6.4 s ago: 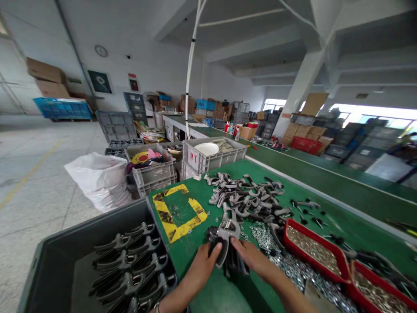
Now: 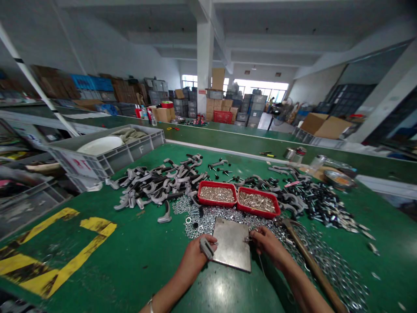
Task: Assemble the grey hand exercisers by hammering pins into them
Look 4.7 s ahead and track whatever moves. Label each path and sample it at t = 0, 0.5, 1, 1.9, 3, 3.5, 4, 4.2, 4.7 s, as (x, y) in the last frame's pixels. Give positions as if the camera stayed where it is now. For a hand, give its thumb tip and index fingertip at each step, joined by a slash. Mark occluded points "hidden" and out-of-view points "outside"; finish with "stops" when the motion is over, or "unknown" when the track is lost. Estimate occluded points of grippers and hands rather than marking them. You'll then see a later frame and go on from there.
grey and black exerciser handle: (207, 249) (226, 238) (239, 235) (239, 234) (231, 253) (230, 251) (235, 258) (237, 261) (230, 256)
metal coil spring: (248, 238) (252, 233) (253, 237) (252, 236) (246, 252) (254, 248) (250, 250) (250, 248) (229, 239)
left hand: (217, 246)/(216, 244) (239, 237)/(235, 237) (252, 235)/(247, 234) (250, 235)/(243, 233) (247, 257)/(240, 250) (232, 260)/(232, 243) unknown
right hand: (251, 231)/(257, 235) (258, 227)/(258, 228) (256, 232)/(255, 234) (257, 235)/(253, 232) (250, 244)/(248, 249) (256, 250)/(252, 247) (249, 251)/(248, 250) (248, 250)/(247, 251) (264, 236)/(263, 239)

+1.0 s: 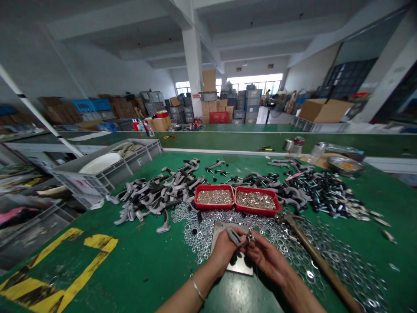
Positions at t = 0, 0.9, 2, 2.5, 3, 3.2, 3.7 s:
grey and black exerciser handle: (234, 238) (233, 238) (226, 258) (225, 256) (231, 263) (233, 266) (224, 262)
metal coil spring: (250, 238) (247, 238) (239, 256) (248, 251) (245, 253) (243, 252) (222, 244)
left hand: (247, 237)/(244, 236) (244, 238)/(238, 236) (241, 262)/(235, 254) (228, 265)/(228, 248) unknown
right hand: (252, 233)/(251, 235) (251, 236)/(248, 233) (243, 248)/(242, 252) (249, 253)/(247, 250) (242, 255)/(242, 253) (240, 255)/(241, 255) (263, 236)/(263, 239)

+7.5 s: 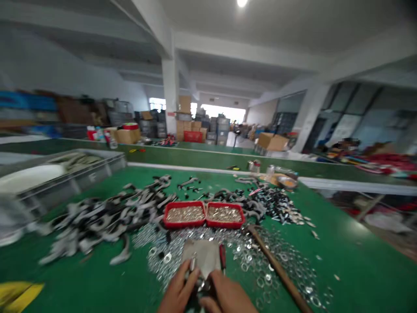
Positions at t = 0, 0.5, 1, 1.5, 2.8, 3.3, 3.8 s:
grey and black exerciser handle: hidden (195, 281) (194, 280) (192, 281) (193, 286) (198, 280) (202, 274)
metal coil spring: hidden (190, 263) (188, 264) (186, 263) (192, 270) (192, 264) (198, 263)

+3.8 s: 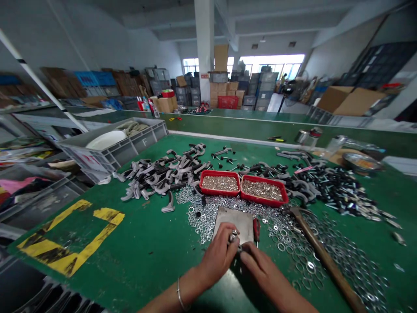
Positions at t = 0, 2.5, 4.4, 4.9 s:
wooden-handled hammer: (321, 250) hidden (252, 228) (252, 228)
grey and black exerciser handle: (237, 247) (233, 226) hidden hidden
grey and black exerciser handle: hidden hidden (193, 186) (198, 194)
metal coil spring: (233, 236) (243, 222) hidden hidden
left hand: (237, 241)/(240, 238) (234, 213)/(232, 218) (190, 178)/(196, 171) (196, 189)/(199, 184)

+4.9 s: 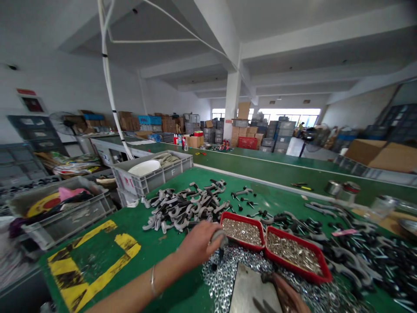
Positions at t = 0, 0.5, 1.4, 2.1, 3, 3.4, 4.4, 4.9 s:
grey and black exerciser handle: (219, 241) outside outside outside (251, 295) (253, 296) (263, 301) (264, 297)
metal coil spring: hidden outside outside outside (272, 302) (272, 302) (273, 301) (273, 307)
left hand: (222, 238)/(224, 231) (242, 293)/(246, 296) outside outside unknown

